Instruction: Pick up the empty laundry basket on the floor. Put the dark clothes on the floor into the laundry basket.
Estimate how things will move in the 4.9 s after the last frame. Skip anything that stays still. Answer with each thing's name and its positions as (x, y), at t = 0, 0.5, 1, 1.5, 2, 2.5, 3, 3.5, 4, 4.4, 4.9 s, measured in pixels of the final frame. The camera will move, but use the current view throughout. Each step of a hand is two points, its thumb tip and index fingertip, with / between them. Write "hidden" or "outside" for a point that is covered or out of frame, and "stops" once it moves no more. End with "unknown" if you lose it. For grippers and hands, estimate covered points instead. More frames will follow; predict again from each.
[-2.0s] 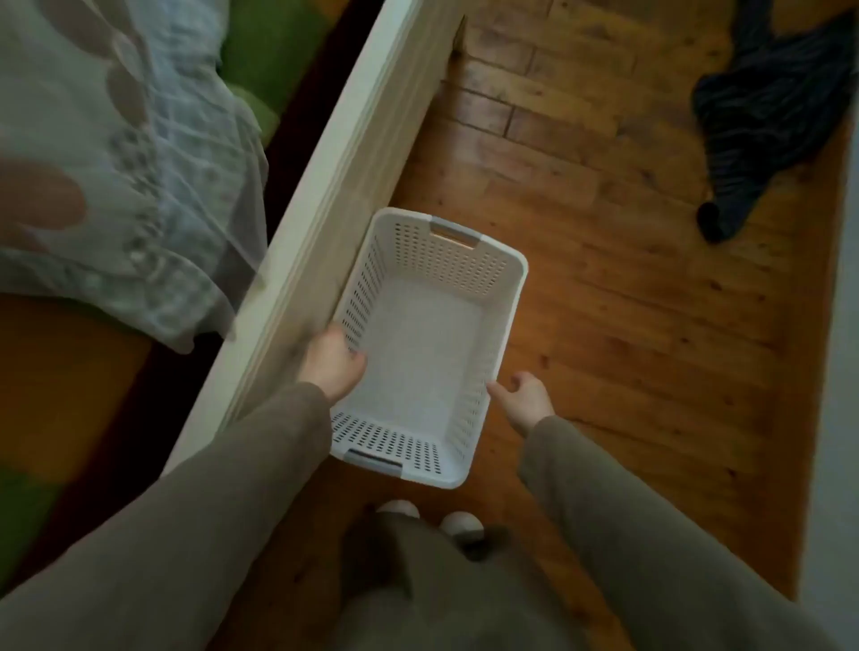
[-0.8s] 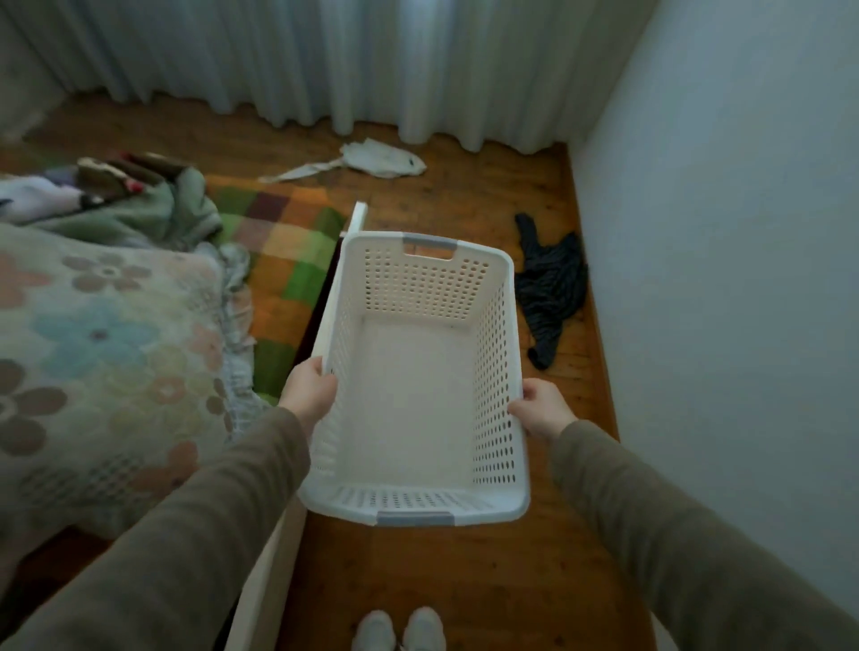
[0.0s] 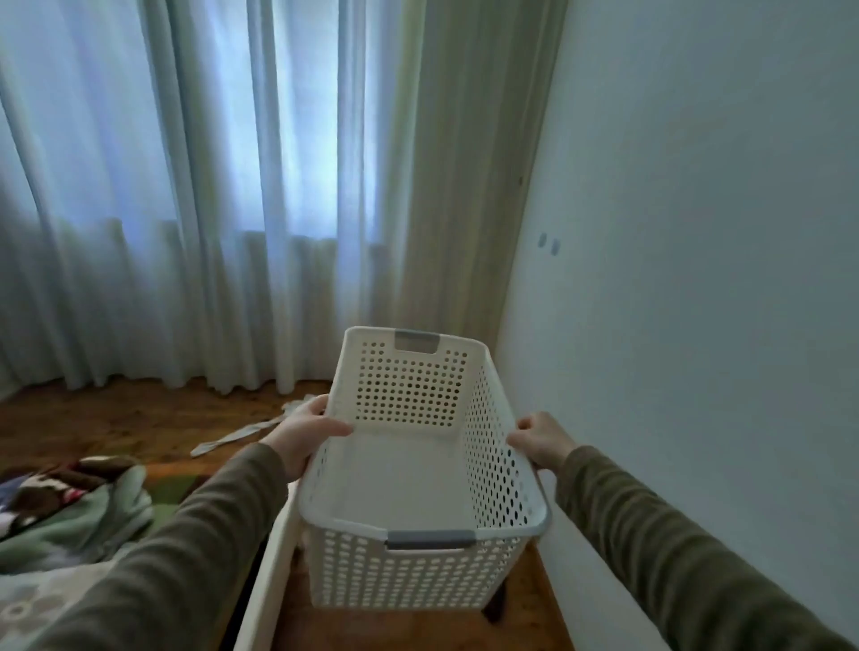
white laundry basket: (416, 463) (476, 374) (464, 334) (467, 323) (454, 330) (438, 396) (428, 460) (429, 473) (430, 473) stops
dark striped garment: (497, 604) (497, 604) (497, 604) (497, 604) (497, 604) (497, 604) (497, 604) (497, 604) (497, 604) (487, 499) (484, 492)
left hand: (354, 434)/(359, 404) (416, 348)/(422, 328) (419, 309)/(426, 297) (432, 301)/(435, 294) (428, 318)/(428, 308) (419, 387)/(415, 379) (410, 452)/(409, 442) (412, 464)/(412, 453) (412, 462)/(413, 450) (414, 463)/(415, 449) (422, 462)/(422, 450)
right hand: (501, 438)/(499, 441) (544, 347)/(538, 354) (517, 318)/(514, 321) (510, 312)/(507, 316) (489, 329)/(489, 329) (471, 401)/(470, 403) (459, 468)/(456, 472) (460, 481)/(458, 481) (470, 508)/(479, 486) (476, 512)/(477, 496) (486, 478)/(488, 472)

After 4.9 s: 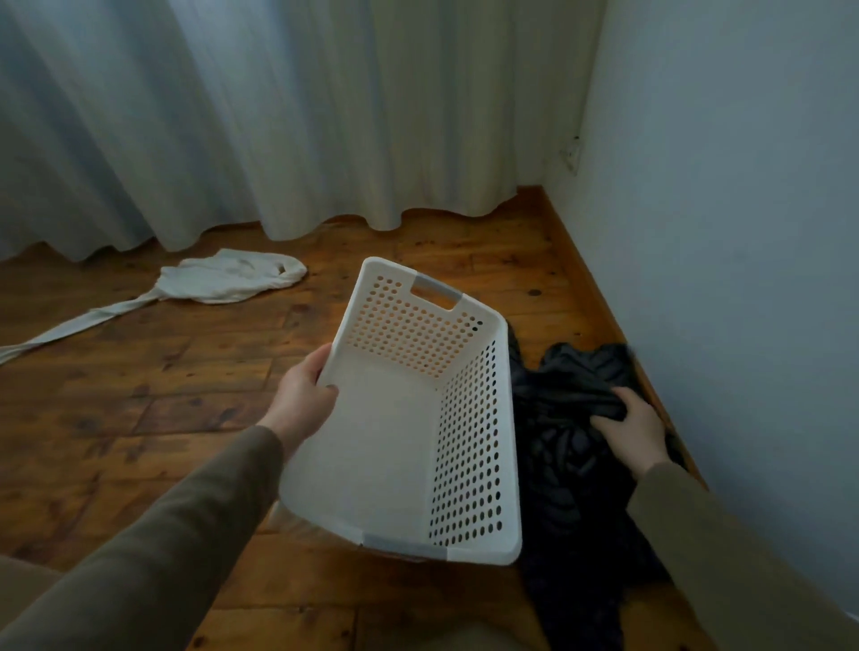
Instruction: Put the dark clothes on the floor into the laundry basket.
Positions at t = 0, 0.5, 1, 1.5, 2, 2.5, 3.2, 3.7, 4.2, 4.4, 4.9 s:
white laundry basket: (409, 416) (415, 423) (417, 421) (413, 421) (416, 423) (417, 426) (402, 420) (386, 391) outside outside hidden
dark striped garment: (584, 456) (516, 370) (464, 454) (474, 448) (451, 428) (436, 412) outside stops
left hand: (346, 386)/(355, 342) (369, 388)/(373, 337) (352, 391)/(356, 338) (337, 398)/(350, 342) (334, 397)/(354, 341) (347, 388)/(361, 334) (323, 400)/(341, 345) (294, 376)/(304, 332) outside unknown
right hand: (592, 414)/(596, 390) (518, 316)/(527, 269) (452, 405)/(457, 388) (581, 417)/(531, 442) (518, 355)/(502, 365) (445, 343)/(458, 317) (416, 387)/(422, 370) (472, 376)/(475, 376) outside outside unknown

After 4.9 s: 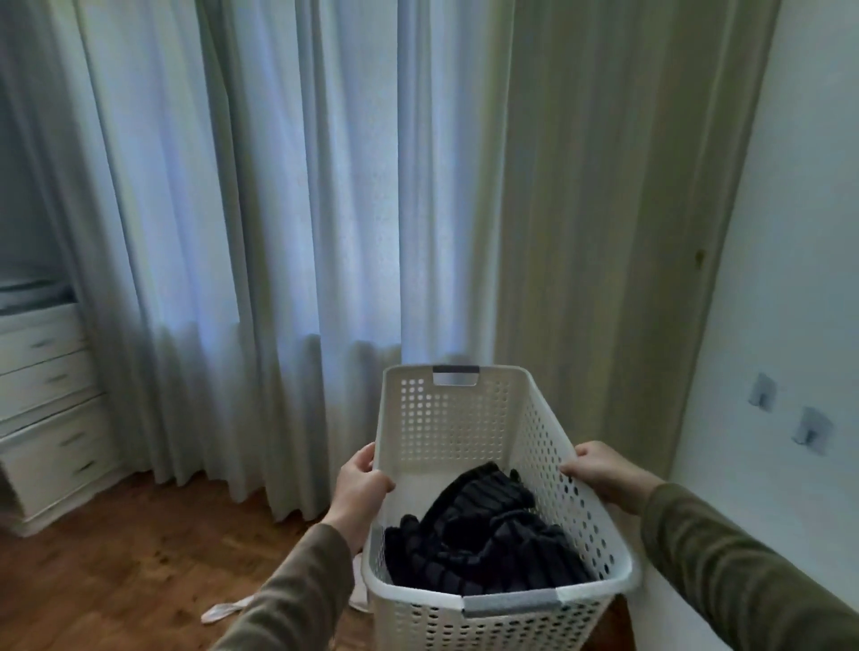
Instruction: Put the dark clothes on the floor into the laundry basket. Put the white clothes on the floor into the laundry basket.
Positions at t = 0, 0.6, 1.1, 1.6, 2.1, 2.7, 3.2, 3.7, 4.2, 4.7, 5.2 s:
white laundry basket: (483, 510) (339, 414) (306, 381) (303, 384) (270, 398) (279, 448) (293, 533) (308, 592) (320, 584) stops
white garment: (358, 585) (358, 585) (358, 585) (358, 585) (358, 585) (358, 585) (358, 585) (358, 585) (358, 585) (367, 568) (357, 556)
left hand: (388, 492)/(402, 447) (244, 396)/(263, 370) (231, 366)/(238, 343) (246, 380)/(233, 366) (225, 406)/(212, 394) (248, 466)/(229, 461) (271, 552)/(254, 546) (289, 608)/(275, 597) (299, 599)/(288, 584) stops
right hand: (561, 468)/(558, 472) (415, 370)/(413, 368) (355, 338)/(353, 342) (334, 348)/(335, 350) (299, 368)/(297, 373) (302, 420)/(304, 429) (316, 507)/(317, 514) (331, 567)/(328, 572) (346, 555)/(343, 560) (367, 595)/(367, 573) (351, 544)/(349, 545)

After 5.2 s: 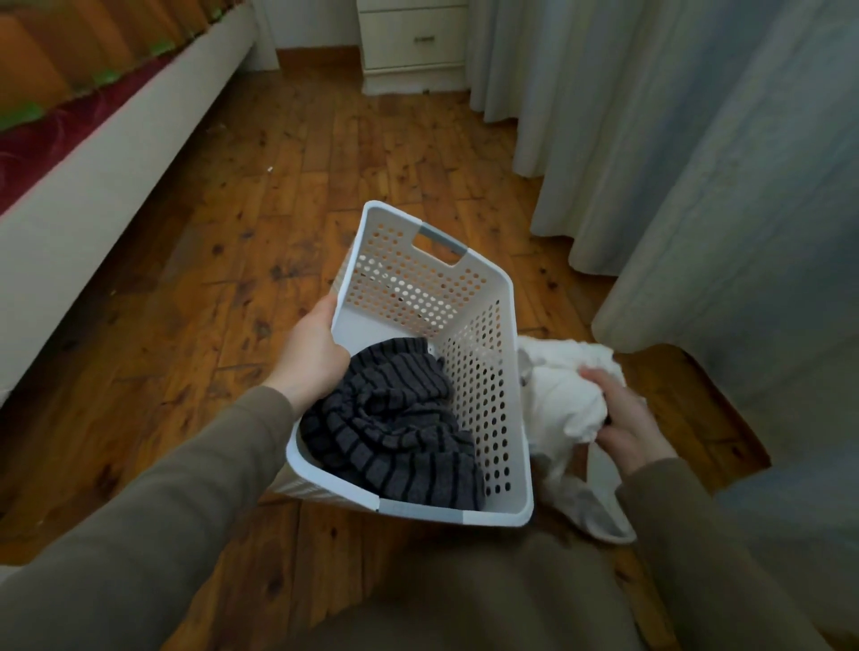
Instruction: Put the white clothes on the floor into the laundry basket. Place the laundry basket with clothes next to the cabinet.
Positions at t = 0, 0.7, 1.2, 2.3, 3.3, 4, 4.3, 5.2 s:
white laundry basket: (413, 373) (407, 373) (408, 372) (394, 373) (384, 376) (381, 377) (376, 375) outside
white garment: (566, 409) (417, 378) (403, 325) (405, 353) (332, 372) outside stops
left hand: (328, 343)/(347, 284) (325, 340)/(345, 281) (319, 339)/(340, 284) (302, 351)/(325, 302) (297, 356)/(312, 308) (281, 363)/(303, 309) (272, 363)/(289, 319) outside
right hand: (571, 368)/(571, 366) (444, 345)/(443, 351) (554, 360)/(514, 392) (357, 430)/(338, 411) (406, 342)/(402, 334) (469, 328)/(499, 302) (465, 373)/(465, 352) outside

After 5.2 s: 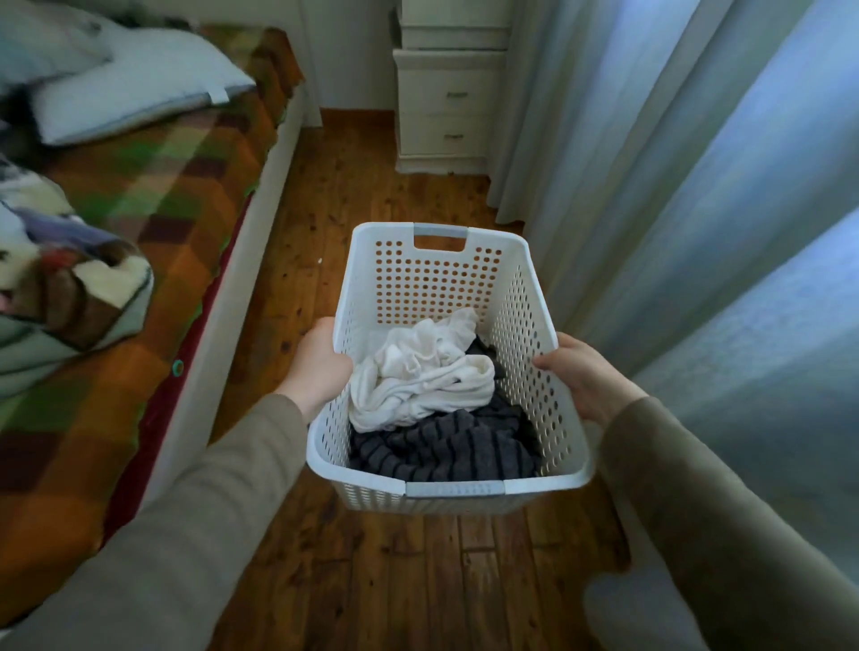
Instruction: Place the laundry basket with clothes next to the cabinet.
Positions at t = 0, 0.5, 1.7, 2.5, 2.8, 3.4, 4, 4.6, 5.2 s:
white laundry basket: (446, 369) outside outside outside outside outside outside outside (446, 89)
left hand: (342, 350)/(350, 318) outside outside outside outside outside outside outside (430, 64)/(442, 63)
right hand: (536, 362)/(526, 342) outside outside outside outside outside outside outside (473, 106)/(475, 111)

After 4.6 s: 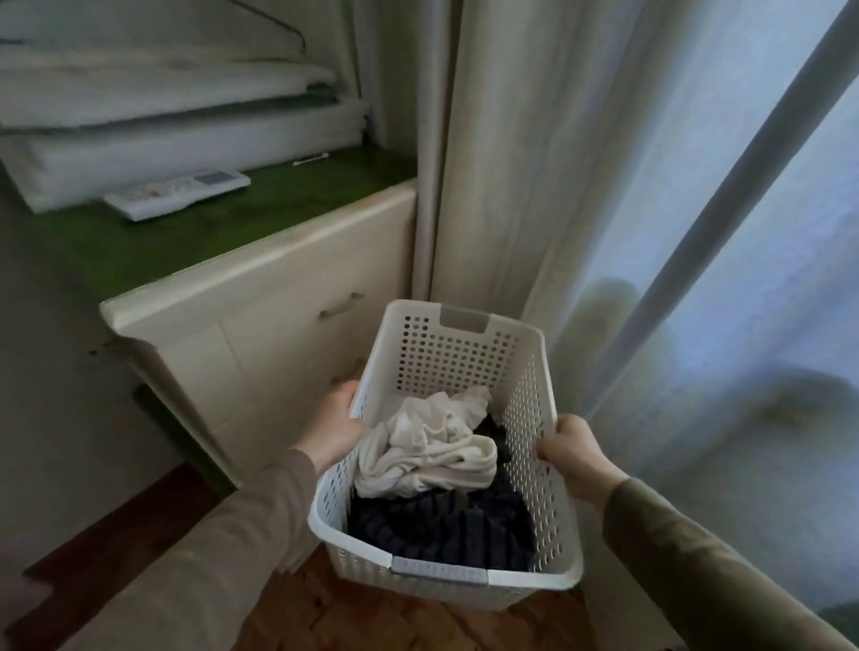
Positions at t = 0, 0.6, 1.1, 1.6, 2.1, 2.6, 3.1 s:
white laundry basket: (450, 454) (410, 547) (405, 567) (401, 572) (401, 579) (401, 579) (371, 560)
left hand: (359, 422)/(372, 387) (358, 531)/(367, 502) (362, 557)/(367, 531) (359, 563)/(364, 537) (358, 574)/(360, 553) (340, 607)/(337, 593) (294, 574)/(294, 566)
right hand: (538, 447)/(530, 442) (475, 549)/(472, 543) (456, 568)/(456, 559) (447, 575)/(450, 564) (445, 573)/(448, 568) (442, 569)/(441, 567) (406, 572)/(405, 559)

